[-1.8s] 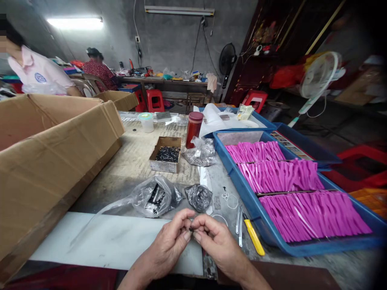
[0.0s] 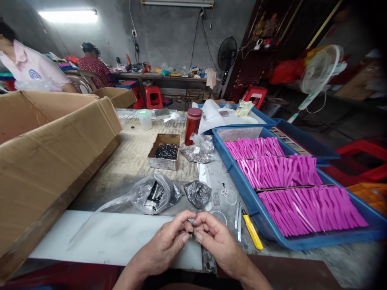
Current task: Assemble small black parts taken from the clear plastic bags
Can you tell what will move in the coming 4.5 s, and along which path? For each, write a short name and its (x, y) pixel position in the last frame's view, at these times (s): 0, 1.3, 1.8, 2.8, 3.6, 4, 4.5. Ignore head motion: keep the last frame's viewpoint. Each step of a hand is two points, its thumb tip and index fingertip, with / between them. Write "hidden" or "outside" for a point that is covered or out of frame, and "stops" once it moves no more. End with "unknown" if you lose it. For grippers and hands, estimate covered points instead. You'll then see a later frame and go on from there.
left hand: (188, 235)/(195, 218) (189, 238)/(199, 215) (165, 183)/(167, 161) (154, 196)/(160, 198) (160, 196)/(165, 195) (161, 193)/(165, 196) (159, 194)/(161, 190)
right hand: (195, 232)/(194, 231) (192, 235)/(189, 227) (204, 216)/(201, 212) (198, 195)/(195, 197) (199, 196)/(197, 201) stops

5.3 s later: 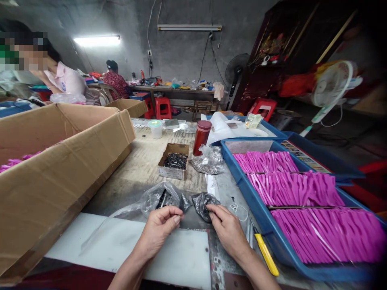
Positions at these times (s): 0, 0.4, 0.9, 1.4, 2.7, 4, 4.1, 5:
small black plastic part: (182, 216) (186, 218) (194, 227) (200, 231) (199, 232) (172, 160) (171, 155) hidden
left hand: (181, 218)/(183, 217) (185, 222)/(189, 219) (194, 230)/(196, 217) (196, 235)/(201, 221) (195, 235)/(201, 215) (171, 161)/(171, 150) (172, 158)/(171, 146) (166, 205)/(169, 211)
right hand: (213, 214)/(204, 208) (213, 216)/(206, 211) (205, 224)/(208, 228) (203, 227)/(205, 236) (201, 232)/(204, 243) (214, 207)/(208, 209) (211, 207)/(206, 210) (209, 207)/(206, 211)

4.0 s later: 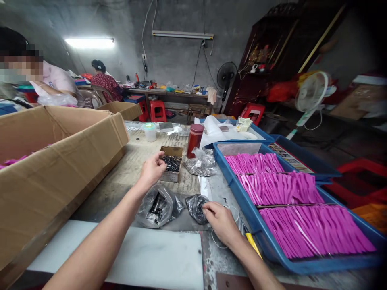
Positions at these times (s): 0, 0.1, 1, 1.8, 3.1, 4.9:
small black plastic part: hidden hidden hidden (159, 207) (193, 230) hidden
left hand: (164, 164)/(164, 153) (165, 162)/(165, 149) (160, 209)/(162, 214) (159, 210)/(160, 213) (193, 229)/(191, 230) unknown
right hand: (206, 209)/(201, 211) (204, 209)/(199, 212) (202, 209)/(200, 213) (202, 210)/(197, 213) (196, 226)/(198, 228) unknown

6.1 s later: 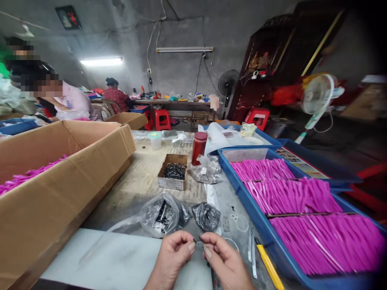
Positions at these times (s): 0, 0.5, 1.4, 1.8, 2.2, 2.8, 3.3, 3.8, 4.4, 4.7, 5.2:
small black plastic part: (198, 243) (201, 244) (201, 246) (201, 248) (201, 249) (201, 247) (201, 246) (182, 211) (169, 182) hidden hidden
left hand: (198, 244)/(194, 249) (203, 249)/(200, 253) (201, 252)/(201, 259) (202, 254)/(203, 262) (201, 254)/(205, 265) (202, 252)/(203, 260) (201, 252)/(202, 260) (182, 210)/(182, 215) (167, 184)/(170, 185) (160, 218)/(166, 222) (166, 216)/(169, 221)
right hand: (204, 247)/(200, 242) (204, 249)/(201, 242) (204, 251)/(202, 242) (204, 250)/(202, 242) (204, 250)/(201, 241) (206, 250)/(203, 237) (204, 249)/(202, 236) (209, 236)/(207, 232) (214, 237)/(213, 232) stops

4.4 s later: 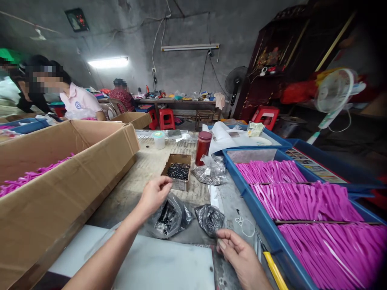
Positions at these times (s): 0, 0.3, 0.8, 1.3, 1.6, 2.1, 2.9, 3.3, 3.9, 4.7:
small black plastic part: hidden hidden hidden hidden (171, 205) (169, 209) (186, 230) (196, 240) (206, 245) (209, 247)
left hand: (170, 185)/(173, 186) (163, 219)/(168, 223) (168, 217)/(171, 222) (176, 213)/(178, 219) (170, 212)/(172, 218) (169, 215)/(171, 213) (187, 232)/(188, 231) (197, 243)/(197, 248) (202, 247)/(204, 257) (205, 251)/(208, 261)
right hand: (218, 241)/(216, 236) (217, 240)/(216, 236) (216, 241)/(215, 237) (217, 221)/(212, 223) (213, 219)/(210, 222) (214, 219)/(211, 224) (219, 228)/(210, 224) (216, 235)/(210, 227) (211, 240)/(213, 244) (211, 243)/(213, 251)

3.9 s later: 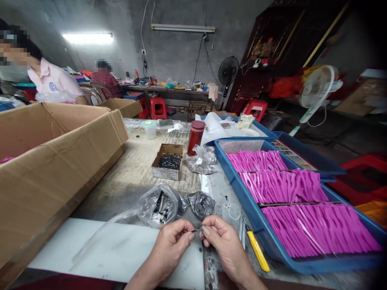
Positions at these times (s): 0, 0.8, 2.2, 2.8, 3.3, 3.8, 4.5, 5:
left hand: (193, 233)/(194, 241) (195, 236)/(198, 244) (193, 238)/(198, 247) stops
right hand: (201, 226)/(202, 229) (200, 228)/(202, 235) (201, 231)/(202, 239) (200, 232)/(202, 240) (199, 232)/(201, 240) (200, 232)/(201, 240) (198, 233)/(201, 243) (200, 230)/(202, 243)

